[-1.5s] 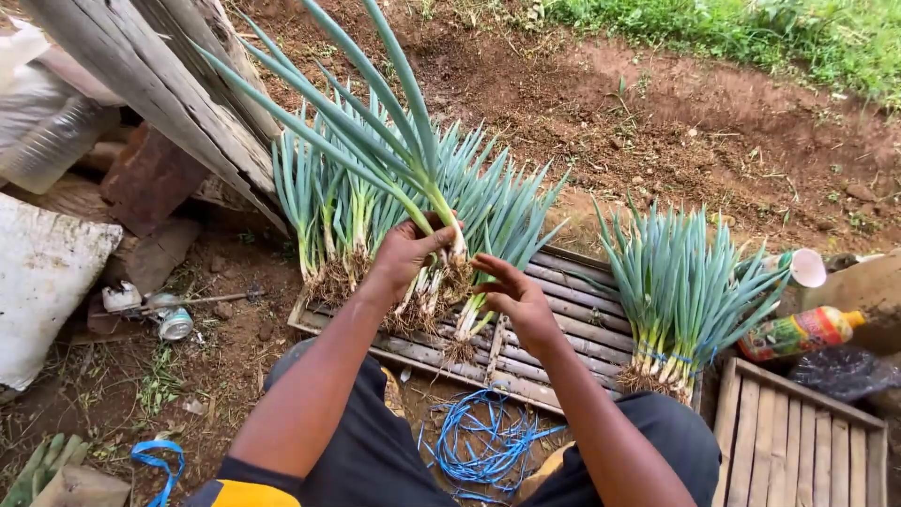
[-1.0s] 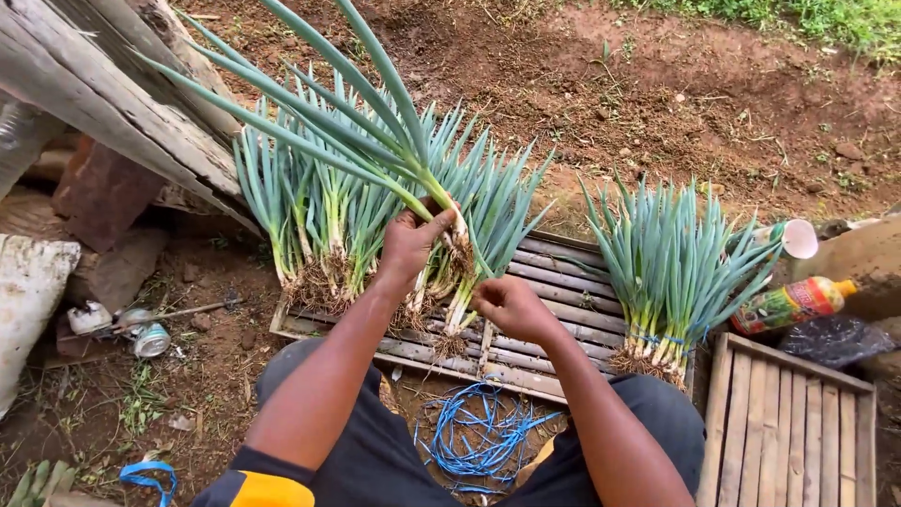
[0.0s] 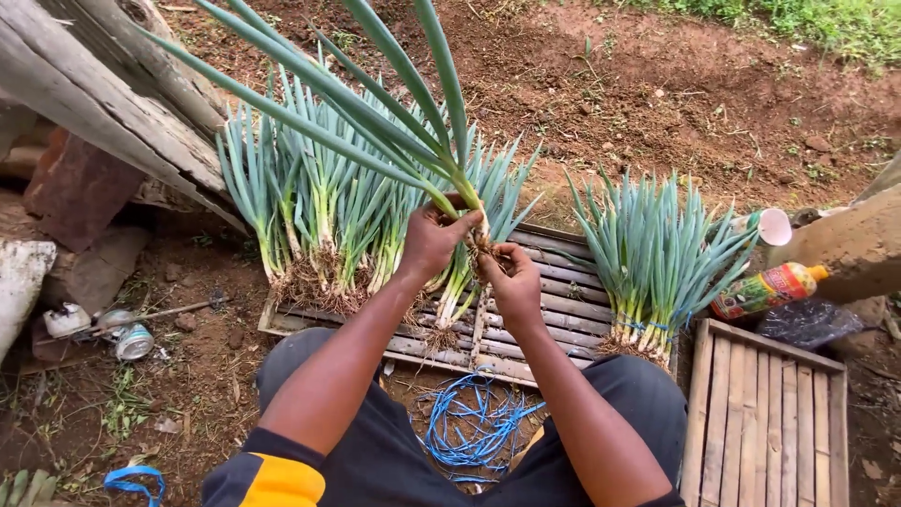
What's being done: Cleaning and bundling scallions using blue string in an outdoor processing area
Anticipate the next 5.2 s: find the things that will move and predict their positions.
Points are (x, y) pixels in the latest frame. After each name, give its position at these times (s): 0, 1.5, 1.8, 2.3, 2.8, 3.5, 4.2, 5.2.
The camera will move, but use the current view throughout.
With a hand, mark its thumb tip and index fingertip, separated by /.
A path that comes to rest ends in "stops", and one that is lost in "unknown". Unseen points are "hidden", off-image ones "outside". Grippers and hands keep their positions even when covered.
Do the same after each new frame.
large long-leaved scallion bunch: (420, 149) (441, 151) (414, 146) (430, 151) (410, 148) (398, 151) (388, 156) (350, 142)
left hand: (484, 217)/(475, 201) (490, 225)/(475, 210) (469, 212)/(454, 200) (483, 218)/(469, 205) (471, 208)/(459, 196) (460, 204)/(456, 198) (450, 204)/(445, 202) (414, 182)/(423, 185)
right hand: (482, 257)/(488, 252) (495, 271)/(495, 265) (500, 264)/(493, 261) (483, 268)/(484, 257) (487, 270)/(493, 234) (490, 274)/(481, 272) (494, 279)/(478, 268) (421, 424)/(401, 416)

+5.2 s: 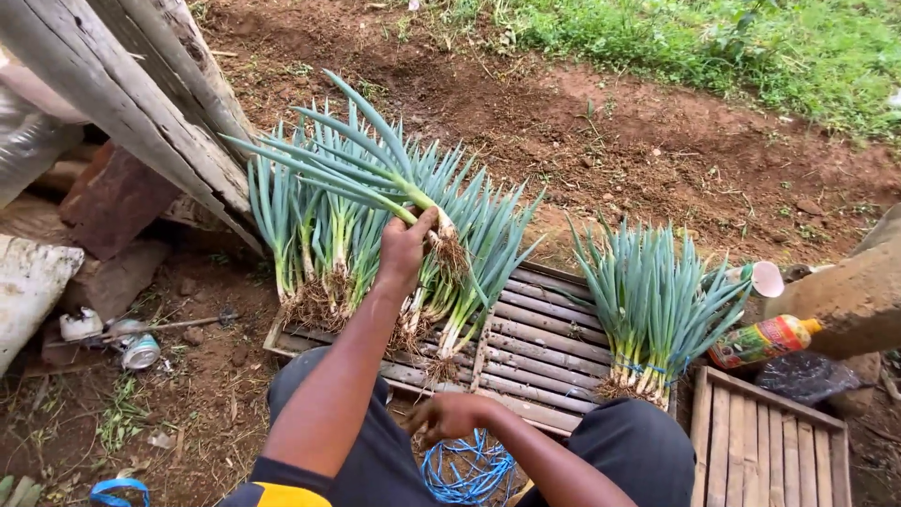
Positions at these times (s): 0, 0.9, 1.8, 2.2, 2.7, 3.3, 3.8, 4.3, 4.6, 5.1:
large long-leaved scallion bunch: (377, 173) (412, 177) (419, 179) (422, 173) (429, 170) (458, 183) (463, 189) (428, 180) (441, 191) (446, 191)
left hand: (431, 212)/(439, 216) (466, 226)/(460, 222) (471, 230)/(467, 226) (462, 223)/(462, 214) (468, 225)/(472, 212) (493, 247)/(494, 231) (506, 261)/(508, 245) (478, 240)/(475, 230) (484, 247)/(478, 232) (486, 246)/(482, 227)
right hand: (420, 448)/(401, 439) (485, 304)/(478, 290) (491, 309)/(483, 305) (437, 374)/(435, 371) (487, 315)/(482, 300) (514, 307)/(508, 302) (516, 306)/(508, 311) (526, 299)/(521, 265) (494, 311)/(489, 298) (495, 309)/(491, 306)

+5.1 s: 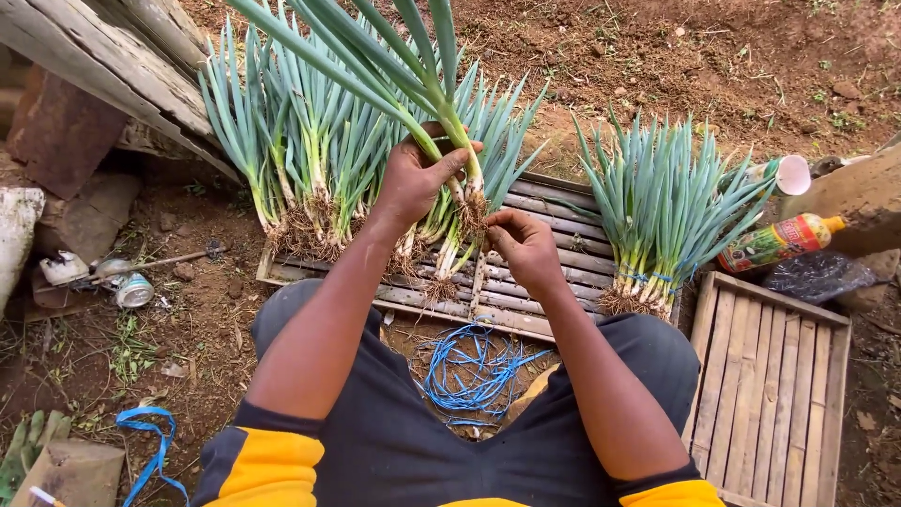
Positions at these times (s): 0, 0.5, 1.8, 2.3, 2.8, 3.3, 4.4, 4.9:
large long-leaved scallion bunch: (420, 89) (360, 91) (194, 91) (180, 85) (209, 76) (199, 80) (103, 91) (82, 97)
left hand: (471, 155)/(466, 133) (415, 145)/(411, 125) (238, 141)/(223, 125) (228, 133)/(223, 121) (241, 121)/(242, 114) (237, 124)/(242, 117) (156, 135)/(152, 119) (135, 134)/(132, 117)
right hand: (488, 228)/(483, 225) (475, 229)/(464, 207) (365, 266)/(360, 271) (358, 249)/(363, 241) (358, 243)/(361, 241) (390, 231)/(391, 230) (293, 227)/(308, 205) (295, 211)/(295, 216)

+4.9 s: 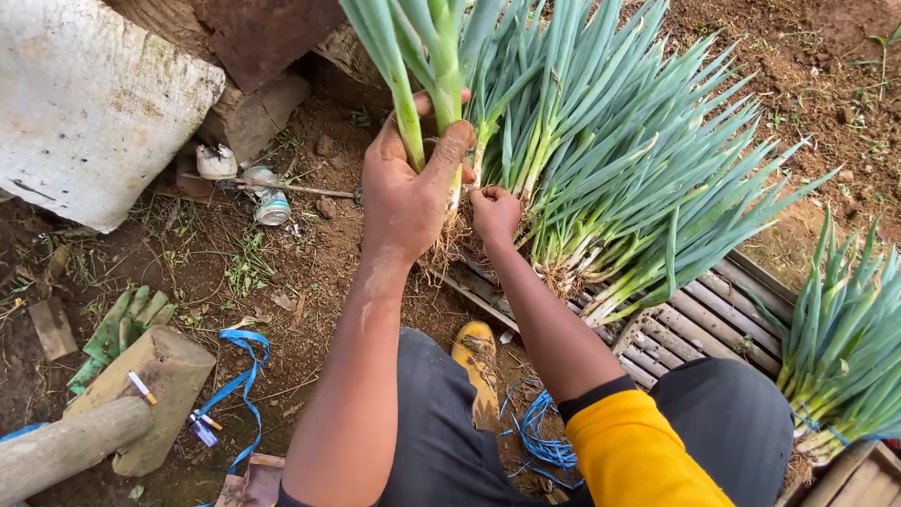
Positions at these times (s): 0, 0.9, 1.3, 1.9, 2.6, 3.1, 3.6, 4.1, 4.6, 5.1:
large long-leaved scallion bunch: (427, 56) (441, 66) (432, 67) (445, 92) (589, 107) (583, 86) (578, 75) (572, 66) (586, 55) (689, 93)
small thin-leaved scallion clump: hidden hidden hidden (581, 234) (581, 234) (581, 234) (581, 234) (572, 232) (585, 249) (800, 283)
left hand: (469, 130)/(462, 98) (482, 135)/(478, 103) (474, 123)/(470, 96) (480, 116)/(473, 97) (614, 135)/(611, 109) (601, 136)/(597, 115) (588, 135)/(589, 112) (583, 135)/(576, 115) (600, 141)/(584, 117) (694, 202)/(680, 181)
right hand: (472, 194)/(472, 201) (457, 237)/(465, 240) (459, 251)/(450, 250) (520, 314)/(509, 309) (590, 314)/(588, 305) (567, 292)/(562, 285) (584, 266)/(589, 257) (526, 276)/(545, 257) (605, 268)/(579, 268) (843, 320)/(791, 314)

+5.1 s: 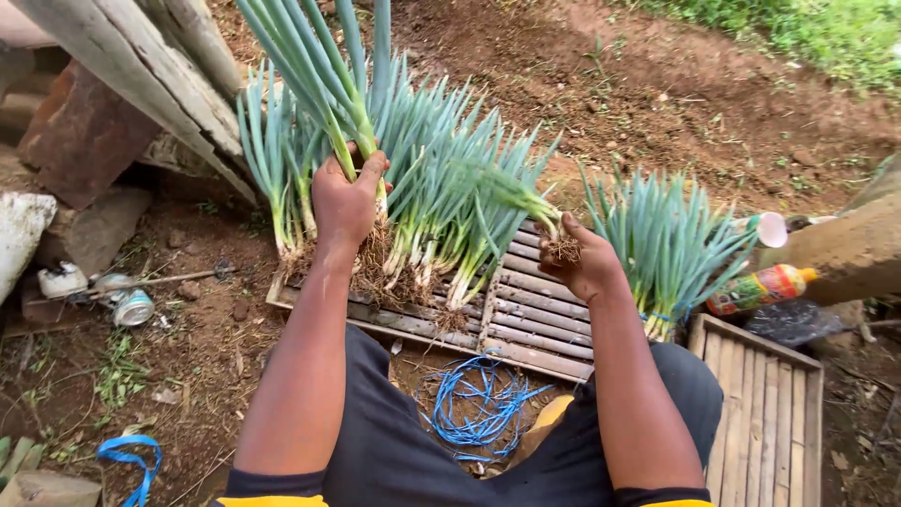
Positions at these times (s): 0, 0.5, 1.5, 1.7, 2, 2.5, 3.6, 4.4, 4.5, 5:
large long-leaved scallion bunch: (338, 92) (436, 91) (497, 144) (487, 137) (455, 132) (460, 132) (493, 120) (522, 129) (528, 129) (484, 119)
small thin-leaved scallion clump: (528, 201) (603, 145) (543, 213) (538, 209) (538, 196) (530, 184) (539, 195) (560, 200) (559, 200) (540, 190)
left hand: (380, 154)/(377, 147) (481, 176)/(469, 174) (525, 218)/(508, 209) (516, 212)/(499, 199) (497, 196)/(475, 194) (517, 185)/(491, 192) (526, 215)/(507, 197) (542, 230)/(526, 207) (545, 232)/(528, 206) (520, 213)/(500, 194)
right hand: (561, 214)/(547, 228) (613, 201)/(608, 188) (527, 238)/(523, 205) (542, 221)/(533, 198) (563, 212)/(555, 189) (536, 224)/(531, 191) (539, 227)/(532, 220) (546, 239)/(543, 252) (546, 240)/(545, 255) (535, 246)/(534, 240)

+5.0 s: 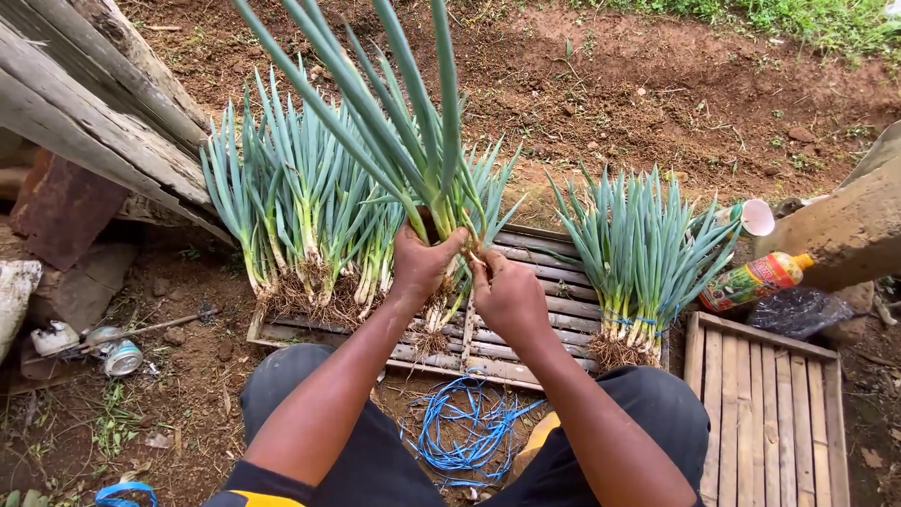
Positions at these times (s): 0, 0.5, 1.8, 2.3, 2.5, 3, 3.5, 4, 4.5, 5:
large long-leaved scallion bunch: (415, 148) (408, 150) (425, 156) (438, 157) (434, 157) (409, 156) (447, 124) (443, 129) (450, 135) (467, 136)
small thin-leaved scallion clump: (467, 214) (465, 212) (474, 212) (487, 207) (488, 207) (593, 155) (582, 146) (552, 164) (497, 169) (502, 168)
left hand: (462, 236)/(443, 218) (464, 236)/(445, 214) (470, 246)/(452, 223) (475, 241)/(457, 224) (466, 239)/(453, 225) (433, 195)/(443, 203) (452, 189)/(481, 176) (467, 182)/(485, 189) (465, 182)/(458, 194) (525, 222)/(482, 202)
right hand: (473, 270)/(477, 263) (489, 244)/(469, 257) (469, 258)/(476, 230) (473, 248)/(472, 233) (480, 247)/(476, 236) (567, 207)/(565, 200) (539, 217)/(541, 208) (547, 212)/(540, 208) (493, 229)/(511, 211) (502, 246)/(511, 229)

